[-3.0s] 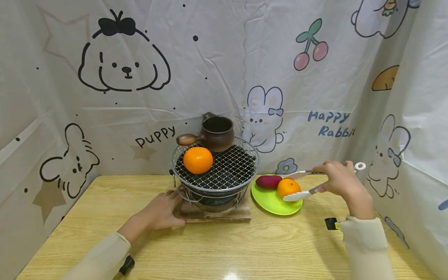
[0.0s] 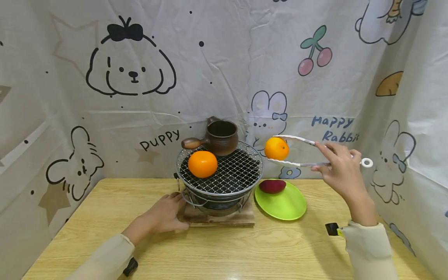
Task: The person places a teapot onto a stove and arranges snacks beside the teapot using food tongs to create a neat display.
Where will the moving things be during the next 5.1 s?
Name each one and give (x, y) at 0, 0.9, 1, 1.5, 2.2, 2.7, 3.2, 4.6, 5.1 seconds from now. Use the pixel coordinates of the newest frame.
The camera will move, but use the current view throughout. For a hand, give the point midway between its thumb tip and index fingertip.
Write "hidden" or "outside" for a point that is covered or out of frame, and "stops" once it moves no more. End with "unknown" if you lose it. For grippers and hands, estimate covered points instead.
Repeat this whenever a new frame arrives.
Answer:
white-tipped metal food tongs: (314, 154) (309, 142) (309, 140) (301, 136) (292, 134) (284, 136) (282, 142) (274, 158) (273, 157)
orange mandarin: (277, 149) (267, 137) (266, 135) (258, 132) (249, 131) (243, 136) (240, 142) (233, 162) (233, 162)
right hand: (311, 156) (305, 144) (305, 143) (297, 139) (288, 137) (283, 138) (281, 144) (273, 157) (271, 157)

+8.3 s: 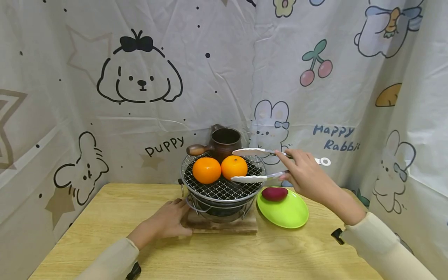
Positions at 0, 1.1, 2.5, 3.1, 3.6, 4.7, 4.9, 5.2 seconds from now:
white-tipped metal food tongs: (278, 164) (283, 159) (311, 155) (311, 165) (308, 173) (305, 180) stops
right hand: (275, 164) (283, 160) (308, 155) (307, 165) (301, 174) (299, 181) stops

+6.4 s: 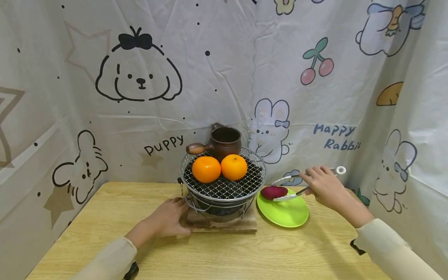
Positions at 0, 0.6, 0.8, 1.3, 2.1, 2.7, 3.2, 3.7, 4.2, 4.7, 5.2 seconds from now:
white-tipped metal food tongs: (306, 181) (306, 183) (305, 182) (304, 181) (303, 181) (305, 179) (305, 177) (306, 174) (310, 172) (311, 169) (312, 166)
purple sweet potato: (274, 192) (273, 192) (273, 192) (273, 191) (271, 191) (272, 188) (273, 185) (273, 178) (276, 174) (276, 170) (275, 165)
right hand: (299, 182) (299, 182) (298, 182) (298, 182) (297, 182) (298, 178) (299, 177) (301, 173) (305, 171) (306, 169) (306, 166)

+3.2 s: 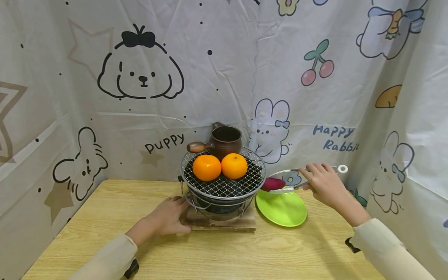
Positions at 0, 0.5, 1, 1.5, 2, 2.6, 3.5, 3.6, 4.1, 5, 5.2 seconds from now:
white-tipped metal food tongs: (305, 177) (306, 174) (309, 172) (310, 169) (311, 167) (314, 162) (313, 157) (313, 156) (312, 152) (313, 142) (313, 140)
purple sweet potato: (272, 184) (273, 178) (276, 173) (276, 169) (275, 165) (276, 158) (273, 149) (272, 148) (269, 146) (265, 143) (265, 143)
right hand: (298, 177) (300, 173) (304, 171) (305, 169) (305, 166) (309, 162) (309, 156) (309, 155) (307, 150) (306, 143) (307, 141)

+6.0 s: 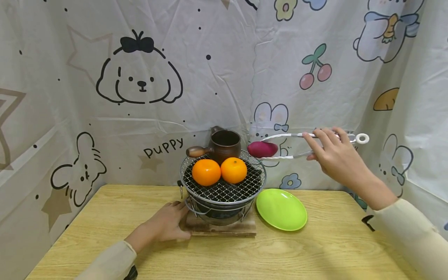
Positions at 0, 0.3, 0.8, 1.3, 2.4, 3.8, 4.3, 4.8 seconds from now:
white-tipped metal food tongs: (309, 145) (305, 145) (304, 146) (302, 151) (301, 154) (301, 143) (294, 139) (292, 137)
purple sweet potato: (262, 149) (258, 149) (255, 145) (256, 148) (253, 154) (259, 160) (258, 160) (257, 165)
right hand: (303, 144) (298, 145) (298, 145) (295, 151) (296, 154) (295, 145) (297, 138) (296, 137)

